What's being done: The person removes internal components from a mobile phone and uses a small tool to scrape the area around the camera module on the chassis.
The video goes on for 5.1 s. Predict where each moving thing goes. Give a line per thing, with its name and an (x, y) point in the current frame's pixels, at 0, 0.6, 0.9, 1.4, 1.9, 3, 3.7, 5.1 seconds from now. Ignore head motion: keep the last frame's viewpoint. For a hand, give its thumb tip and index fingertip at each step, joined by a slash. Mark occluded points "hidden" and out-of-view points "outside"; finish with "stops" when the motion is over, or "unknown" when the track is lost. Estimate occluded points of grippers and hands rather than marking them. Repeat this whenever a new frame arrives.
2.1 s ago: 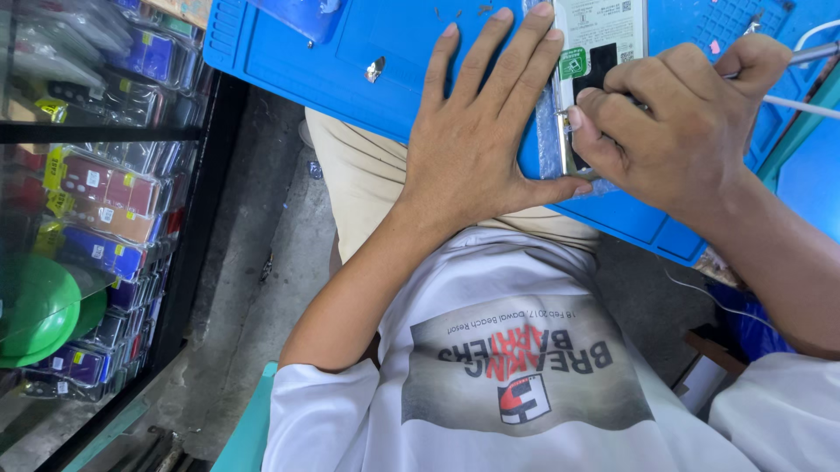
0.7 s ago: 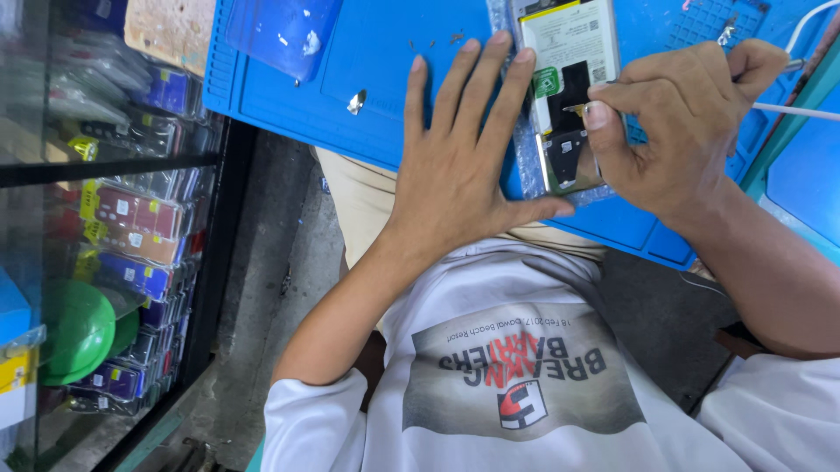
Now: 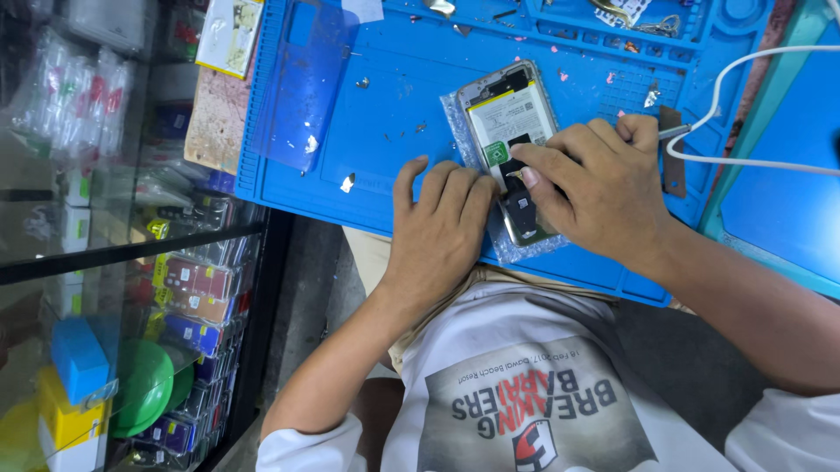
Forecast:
left hand: (485, 205)/(489, 179) (474, 213)/(484, 197) (479, 220)/(481, 208) (478, 211)/(484, 192) (488, 209)/(484, 188) (482, 243)/(475, 225) (482, 223)/(484, 207) (486, 227)/(489, 209)

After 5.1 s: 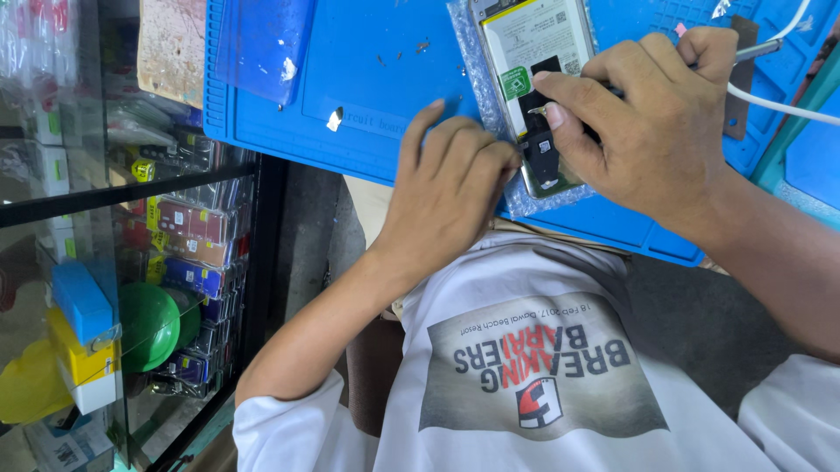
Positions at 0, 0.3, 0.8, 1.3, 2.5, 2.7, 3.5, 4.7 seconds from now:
slim metal scraping tool: (654, 79) (652, 90) (632, 88) (619, 112) (632, 111) (630, 108) (631, 116) hidden
left hand: (505, 173)/(510, 150) (378, 203)/(366, 197) (242, 196)/(202, 144) (529, 200)/(464, 82) (537, 207)/(465, 85) (537, 205)/(462, 87) (533, 204)/(469, 86) (494, 160)/(490, 127)
right hand: (567, 112)/(555, 94) (573, 112)/(579, 105) (564, 126)/(560, 109) (525, 154)/(533, 142) (525, 154)/(544, 162) (525, 158)/(538, 159) (526, 166)/(538, 159) (519, 193)/(527, 113)

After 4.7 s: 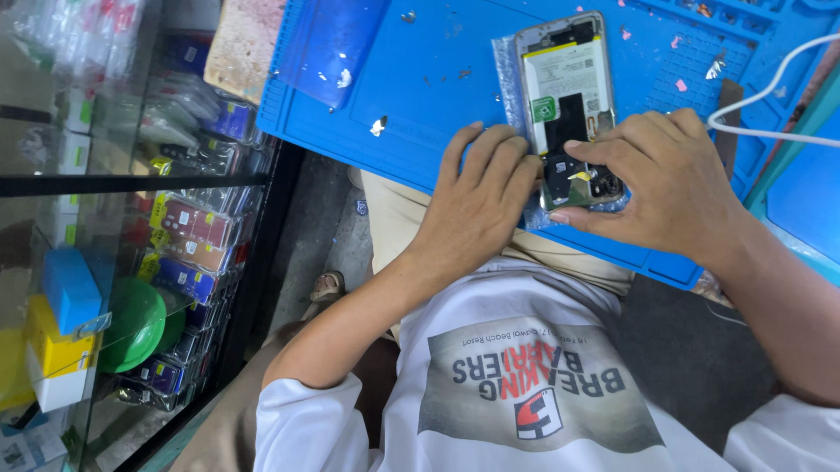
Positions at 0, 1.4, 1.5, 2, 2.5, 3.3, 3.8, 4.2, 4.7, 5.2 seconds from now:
tiny metallic phone fragment: hidden hidden hidden hidden hidden hidden hidden hidden (415, 187) (290, 175)
left hand: (532, 186)/(532, 156) (527, 185)/(533, 169) (527, 185)/(531, 168) (528, 196)/(527, 170) (535, 184)/(544, 156) (521, 208)/(529, 193) (534, 195)/(542, 179) (539, 189)/(543, 171) (401, 203)/(404, 189) (277, 179)/(283, 181)
right hand: (552, 218)/(567, 146) (560, 217)/(574, 148) (561, 219)/(574, 151) (564, 218)/(575, 148) (564, 219)/(577, 150) (564, 224)/(577, 152) (568, 223)/(581, 153) (566, 222)/(583, 154) (581, 221)/(593, 157) (572, 209)/(592, 141)

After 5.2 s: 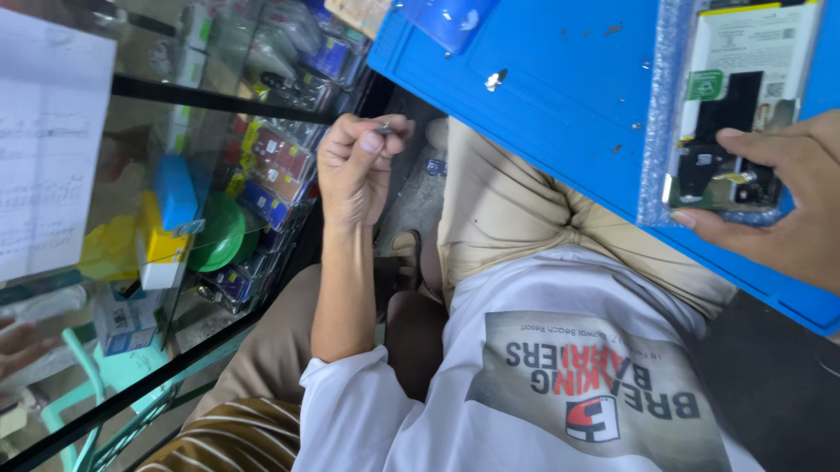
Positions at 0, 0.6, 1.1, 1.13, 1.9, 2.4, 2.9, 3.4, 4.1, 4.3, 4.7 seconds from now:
slim metal scraping tool: hidden (803, 178) (779, 168) (792, 162) (802, 163) (815, 175) (821, 155) (823, 151) (820, 157) (827, 157) (827, 160)
left hand: (372, 132)/(376, 135) (310, 130)/(321, 157) (427, 149)/(419, 155) (470, 172)/(457, 154) (649, 210)/(655, 120) (642, 209)/(674, 167) (627, 195)/(659, 183) (625, 193)/(658, 175) (657, 206)/(664, 98) (655, 204)/(669, 96) (660, 199)/(670, 97)
right hand: (678, 214)/(726, 141) (682, 214)/(707, 145) (682, 182)/(693, 180) (681, 180)/(691, 179) (671, 199)/(686, 194) (678, 194)/(681, 205) (689, 174)/(698, 160) (693, 179)/(697, 164) (696, 173)/(702, 173) (688, 171)/(702, 181) (695, 171)/(704, 177)

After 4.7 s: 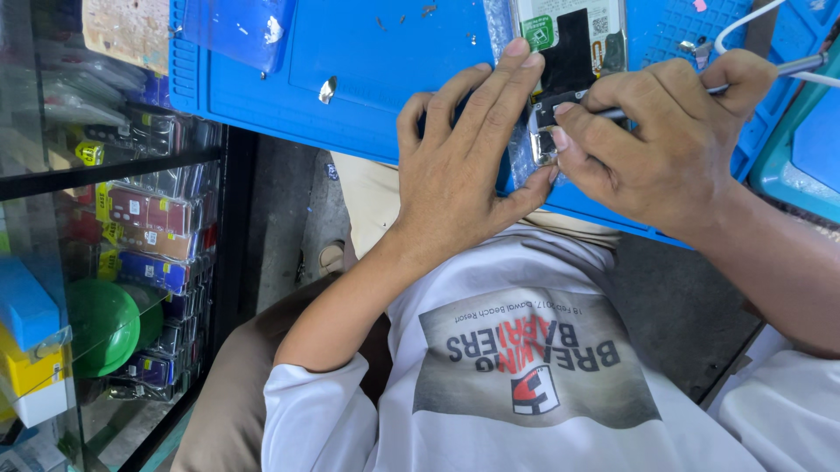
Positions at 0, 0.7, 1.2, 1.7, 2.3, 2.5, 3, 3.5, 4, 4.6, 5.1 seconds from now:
slim metal scraping tool: (682, 97) (683, 96) (700, 103) (696, 85) (695, 86) (701, 86) (696, 89) (697, 89) (694, 86) (697, 81) (693, 78)
left hand: (549, 164)/(529, 62) (548, 168)/(531, 61) (555, 170)/(513, 61) (553, 167)/(520, 43) (557, 168)/(525, 47) (558, 166)/(523, 57) (522, 161)/(537, 136) (534, 151)/(540, 111) (537, 155)/(541, 120) (539, 157)/(556, 121) (546, 155)/(562, 124)
right hand: (573, 130)/(583, 133) (564, 140)/(576, 134) (577, 129)/(582, 114) (573, 135)/(586, 109) (574, 133)/(591, 122) (575, 133)/(586, 124) (606, 126)/(609, 125) (604, 115)/(607, 113) (593, 118)/(604, 116) (585, 109)/(599, 104) (605, 109)/(622, 108)

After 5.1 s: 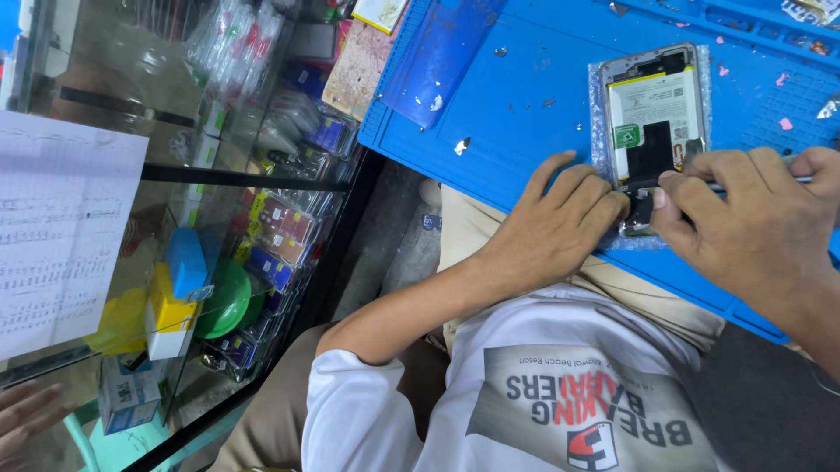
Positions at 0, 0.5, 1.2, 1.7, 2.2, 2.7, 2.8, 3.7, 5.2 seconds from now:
slim metal scraping tool: (755, 180) (758, 174) (758, 168) (761, 173) (791, 171) (732, 186) (734, 186) stops
left hand: (605, 223)/(621, 199) (595, 226)/(602, 211) (588, 225)/(609, 204) (591, 243)/(585, 225) (335, 172)/(337, 186) (618, 234)/(612, 124) (620, 230)/(607, 116) (615, 220)/(598, 113) (614, 225)/(604, 116)
right hand: (668, 195)/(685, 196) (653, 186)/(668, 185) (655, 184)/(666, 182) (658, 184)/(668, 181) (687, 187)/(700, 173) (633, 203)/(640, 197) (631, 202)/(640, 192) (632, 196)/(647, 202) (626, 201)/(641, 203)

